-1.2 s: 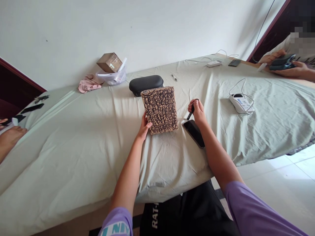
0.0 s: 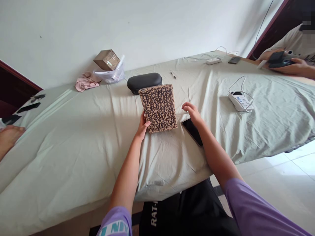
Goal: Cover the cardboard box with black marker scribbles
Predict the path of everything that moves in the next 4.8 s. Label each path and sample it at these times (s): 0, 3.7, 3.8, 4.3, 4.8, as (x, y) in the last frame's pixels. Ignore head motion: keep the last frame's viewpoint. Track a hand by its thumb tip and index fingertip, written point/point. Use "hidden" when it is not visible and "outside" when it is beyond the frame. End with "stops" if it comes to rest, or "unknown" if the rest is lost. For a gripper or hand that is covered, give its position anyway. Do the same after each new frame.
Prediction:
cardboard box with black scribbles: (158, 109) (157, 111) (159, 111) (159, 110) (147, 106)
black smartphone: (193, 132) (181, 134) (193, 136) stops
right hand: (184, 107)/(183, 110) (188, 120)/(170, 125) (199, 124)/(187, 128) (193, 129)/(198, 126) (158, 117)/(166, 102)

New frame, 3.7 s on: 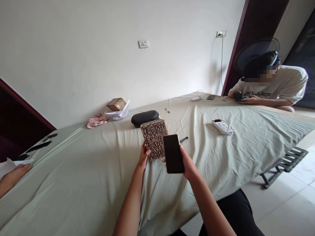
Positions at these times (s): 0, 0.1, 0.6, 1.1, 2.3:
cardboard box with black scribbles: (155, 140) (157, 139) (157, 139) (147, 135) (152, 127)
black smartphone: (173, 154) (184, 156) (187, 159) (185, 157) (185, 157)
left hand: (150, 149)/(147, 141) (150, 149)/(147, 141) (149, 148)/(144, 141) (150, 150)/(149, 142) (148, 148)/(129, 137)
right hand: (178, 144)/(166, 149) (188, 146)/(181, 151) (187, 153)/(192, 150) (156, 143)/(161, 132) (161, 128)/(162, 107)

